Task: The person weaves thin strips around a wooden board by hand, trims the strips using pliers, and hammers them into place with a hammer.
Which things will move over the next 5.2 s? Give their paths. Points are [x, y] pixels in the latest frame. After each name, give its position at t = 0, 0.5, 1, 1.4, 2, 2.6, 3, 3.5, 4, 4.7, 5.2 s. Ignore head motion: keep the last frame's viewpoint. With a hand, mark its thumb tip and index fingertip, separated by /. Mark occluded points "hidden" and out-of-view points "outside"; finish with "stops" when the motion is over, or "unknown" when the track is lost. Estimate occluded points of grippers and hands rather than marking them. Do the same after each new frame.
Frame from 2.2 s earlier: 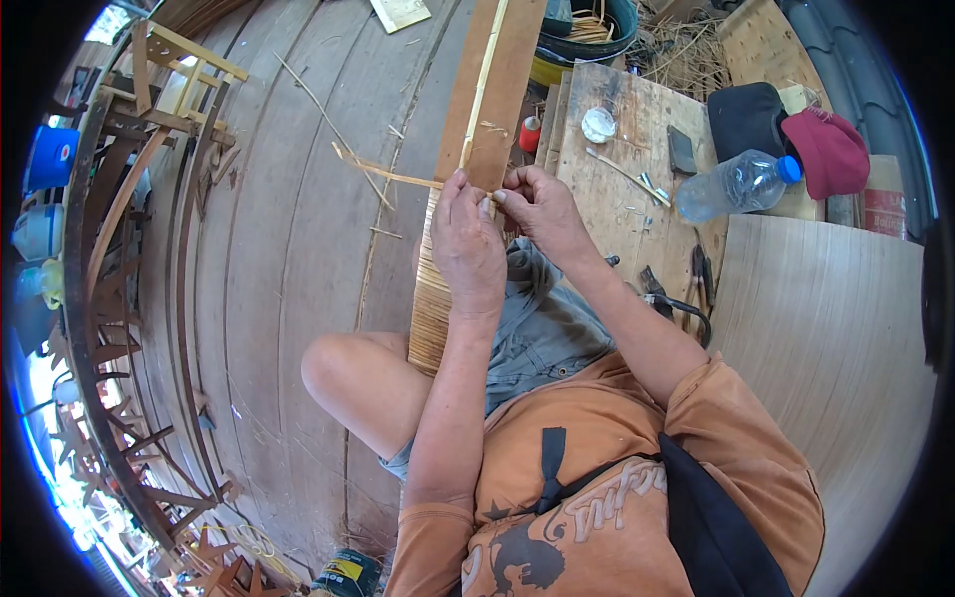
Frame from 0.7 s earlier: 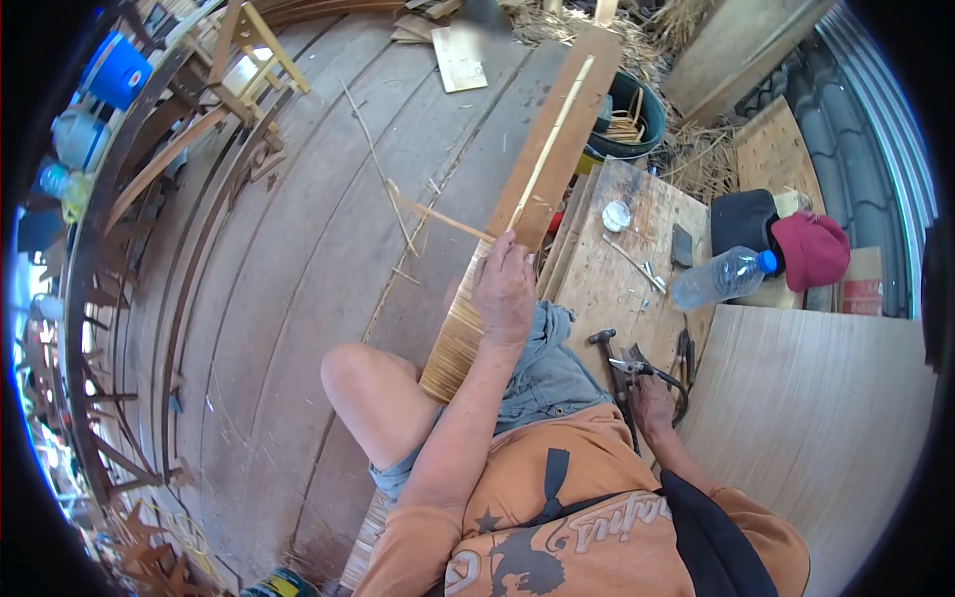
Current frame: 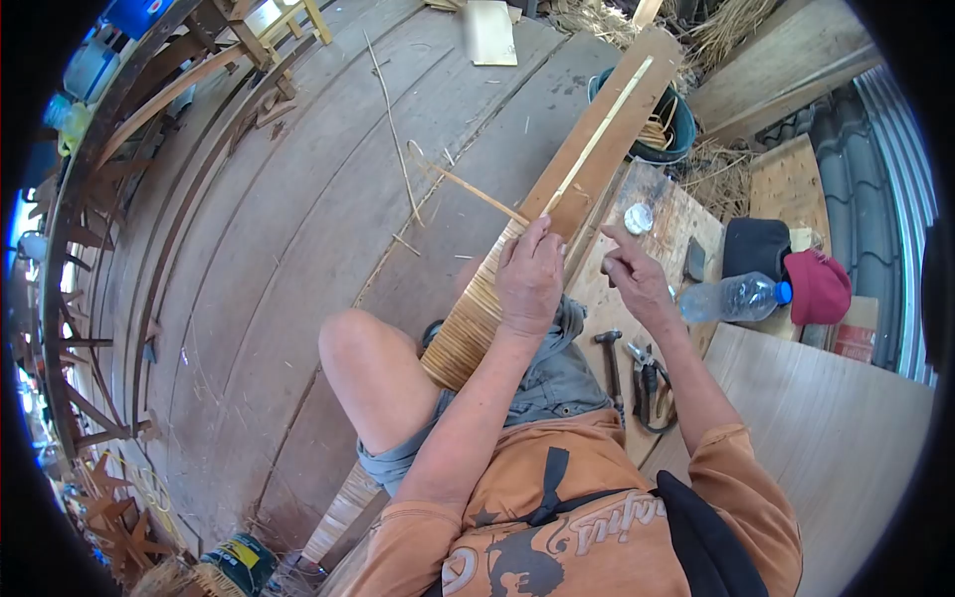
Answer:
hammer with black grip: [615, 381] [615, 381] [615, 381] [615, 381] [615, 381] [615, 381] [617, 378] [648, 320] [634, 324] [611, 322] [630, 303]
right hand: [611, 264]/[607, 233] [596, 228]/[595, 184] [599, 233]/[593, 189] [629, 182]/[625, 142] [654, 133]/[646, 98] [675, 133]/[670, 110] [617, 378]/[627, 372] [655, 330]/[629, 332] [621, 341]/[636, 326] [609, 336]/[616, 324] [615, 314]/[621, 317]

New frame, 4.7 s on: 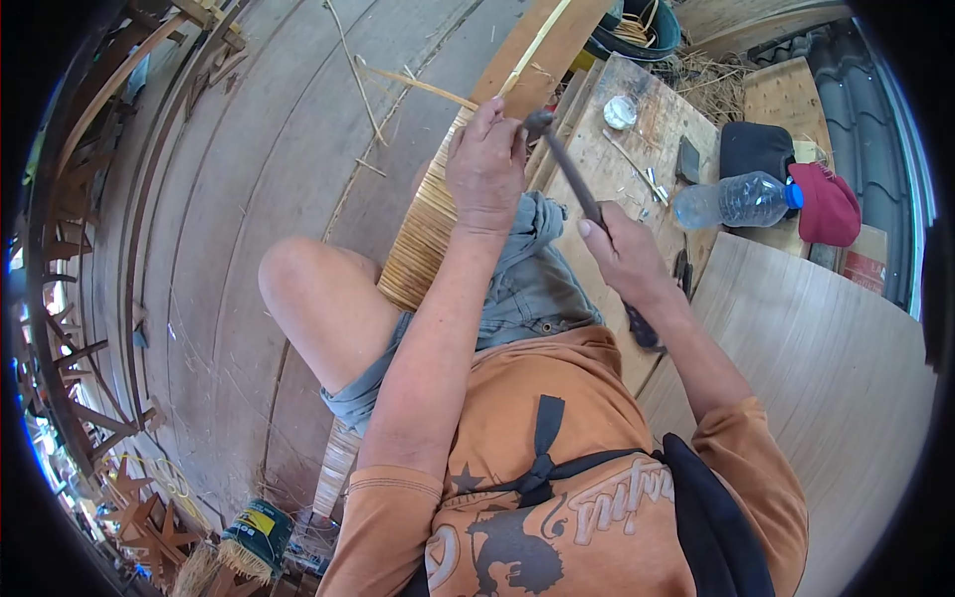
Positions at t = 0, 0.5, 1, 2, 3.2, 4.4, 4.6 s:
hammer with black grip: [591, 213] [613, 190] [603, 205] [620, 199] [630, 288] hidden hidden
right hand: [590, 230]/[598, 217] [595, 204]/[604, 209] [592, 220]/[605, 225] [605, 213]/[610, 229] [639, 199]/[639, 196] [531, 131]/[542, 119] [528, 130]/[537, 120]

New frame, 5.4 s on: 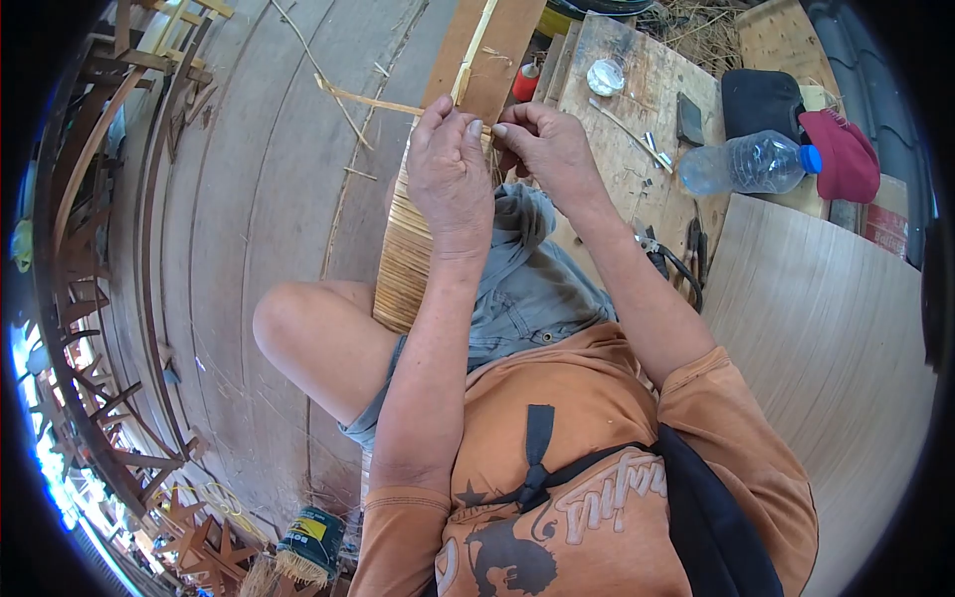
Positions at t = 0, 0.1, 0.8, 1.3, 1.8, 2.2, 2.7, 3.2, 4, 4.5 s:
long wooden board partly wrapped in woven strips: [448, 128] [450, 127] [448, 130] [449, 131] [449, 131] [445, 131] [445, 137] [441, 139] [446, 136] [380, 156]
hammer with black grip: hidden hidden [618, 291] [570, 274] [544, 243] [559, 231] [526, 124] [504, 122] [494, 122] [653, 155]
left hand: [474, 127]/[467, 121] [475, 127]/[468, 121] [479, 136]/[475, 124] [483, 142]/[482, 129] [481, 139]/[480, 129] [479, 137]/[475, 127] [464, 159]/[464, 125] [377, 143]/[384, 125] [436, 110]/[436, 137] [373, 129]/[384, 149]
right hand: [499, 127]/[499, 133] [499, 127]/[499, 133] [620, 297]/[626, 288] [587, 264]/[595, 231] [568, 247]/[574, 238] [575, 236]/[582, 239] [502, 127]/[529, 130] [490, 127]/[519, 124] [491, 127]/[517, 124] [594, 180]/[613, 170]

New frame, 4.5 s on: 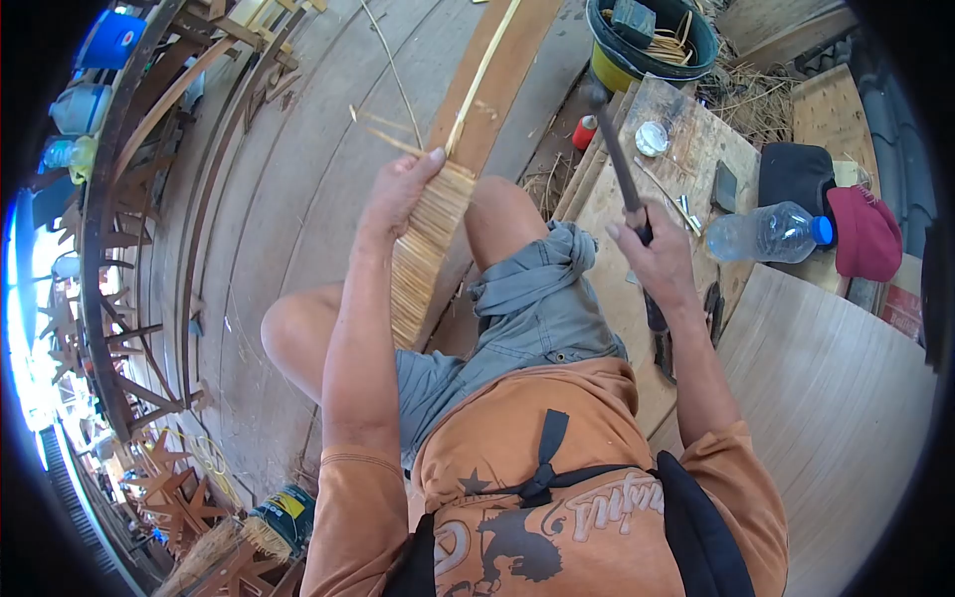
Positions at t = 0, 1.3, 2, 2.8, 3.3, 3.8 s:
long wooden board partly wrapped in woven strips: [443, 176] [459, 211] [464, 211] [460, 215] stops
hammer with black grip: [631, 203] [531, 268] [546, 262] [541, 273] [520, 281] [569, 263]
left hand: [441, 152]/[448, 171] [455, 189]/[459, 204] [458, 193]/[461, 203] [454, 194]/[459, 205] [461, 196]/[458, 202] [454, 196]/[449, 216]
right hand: [614, 228]/[633, 221] [518, 300]/[544, 281] [535, 288]/[559, 278] [533, 296]/[551, 275] [512, 312]/[532, 279] [556, 275]/[589, 279]

